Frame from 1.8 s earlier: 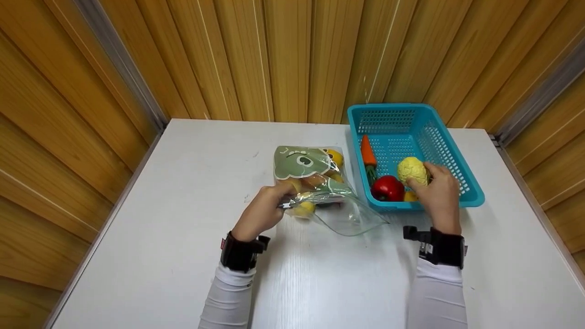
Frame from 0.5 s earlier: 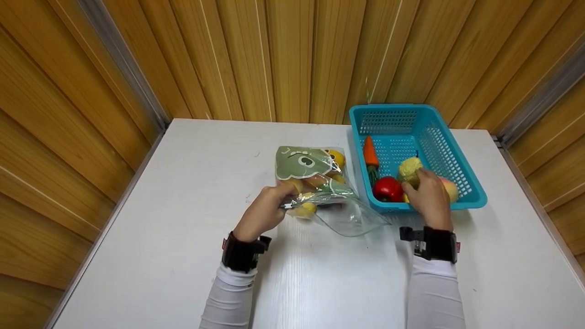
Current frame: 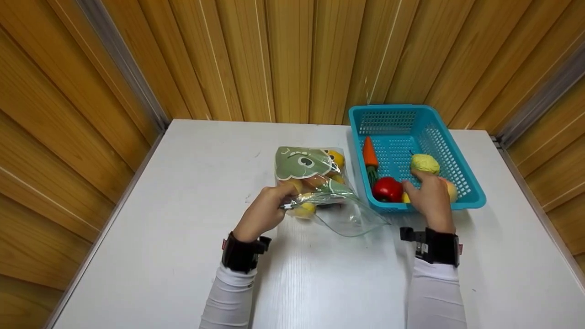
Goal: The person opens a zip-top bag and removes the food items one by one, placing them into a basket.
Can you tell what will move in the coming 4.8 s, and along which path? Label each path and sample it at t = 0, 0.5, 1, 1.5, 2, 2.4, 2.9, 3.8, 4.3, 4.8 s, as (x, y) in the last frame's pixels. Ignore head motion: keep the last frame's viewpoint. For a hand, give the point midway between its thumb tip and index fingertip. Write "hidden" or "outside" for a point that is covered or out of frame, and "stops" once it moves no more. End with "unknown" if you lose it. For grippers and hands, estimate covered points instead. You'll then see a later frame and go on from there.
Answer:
dark green avocado: (329, 198) (329, 198) (329, 198) (329, 198) (329, 198) (326, 202) (326, 203) (329, 210) (329, 211) (335, 215)
right hand: (412, 178) (391, 175) (359, 205) (333, 218) (328, 210) (327, 206) (325, 205) (333, 209) (334, 212) (339, 214)

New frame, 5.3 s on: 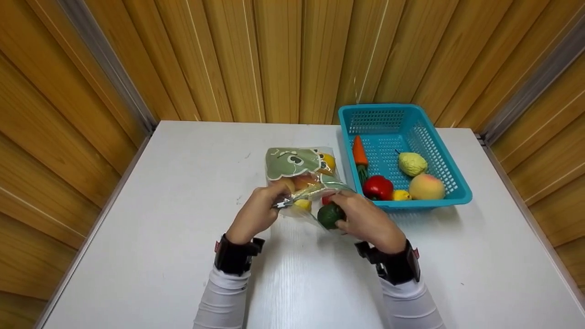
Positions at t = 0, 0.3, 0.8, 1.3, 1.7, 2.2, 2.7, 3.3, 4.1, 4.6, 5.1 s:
dark green avocado: (331, 216) (334, 211) (345, 203) (389, 168) (397, 165) (403, 165) (404, 170) (405, 173) (405, 176) (399, 176) (380, 168)
right hand: (335, 215) (337, 211) (353, 203) (400, 171) (409, 167) (414, 167) (415, 171) (415, 173) (414, 175) (411, 179) (407, 176)

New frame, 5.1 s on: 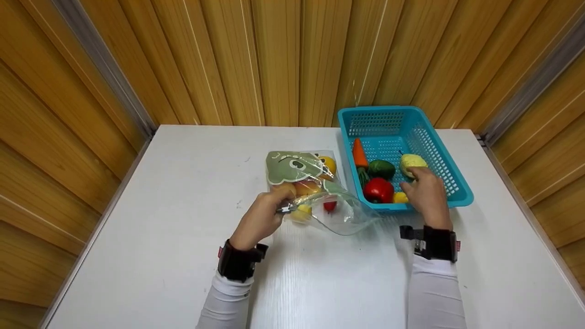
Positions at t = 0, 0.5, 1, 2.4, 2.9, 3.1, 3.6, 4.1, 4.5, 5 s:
large yellow lemon: (301, 212) (301, 212) (301, 212) (309, 213) (313, 214) (314, 215) (323, 217) (332, 219) (338, 219) (345, 215)
right hand: (409, 179) (372, 195) (332, 221) (312, 215) (312, 213) (313, 211) (322, 218) (332, 221) (336, 220) (346, 215)

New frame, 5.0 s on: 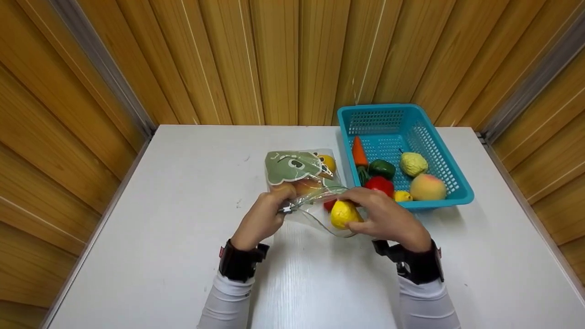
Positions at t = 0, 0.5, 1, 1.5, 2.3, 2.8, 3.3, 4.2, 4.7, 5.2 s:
large yellow lemon: (345, 214) (355, 205) (377, 182) (393, 172) (398, 177) stops
right hand: (345, 214) (359, 205) (386, 183) (400, 171) (407, 176) (408, 176) (409, 170) (361, 210) (330, 223) (328, 210)

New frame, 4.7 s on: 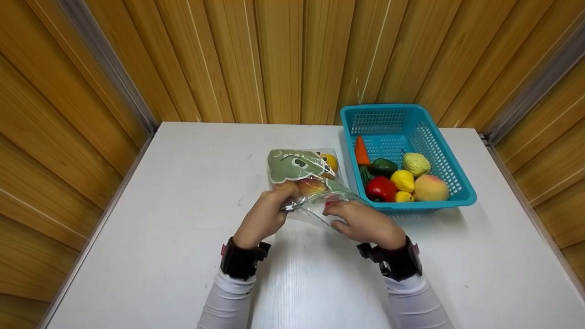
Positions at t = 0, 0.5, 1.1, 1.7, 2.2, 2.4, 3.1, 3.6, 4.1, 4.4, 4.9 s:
small red and orange fruit: (331, 203) (331, 203) (329, 206) (330, 209) (332, 210) (332, 210) (326, 210) (325, 213) (326, 216) (329, 215) (337, 214)
right hand: (332, 222) (330, 209) (328, 206) (331, 212) (336, 218) (334, 212) (326, 209) (328, 222) (329, 222) (335, 217) (343, 215)

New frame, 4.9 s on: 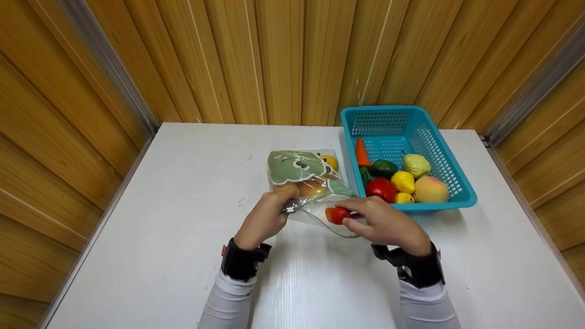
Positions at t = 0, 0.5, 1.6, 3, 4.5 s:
small red and orange fruit: (337, 215) (350, 210) (392, 170) (368, 168) (368, 168)
right hand: (344, 216) (360, 210) (401, 170) (363, 208) (323, 214)

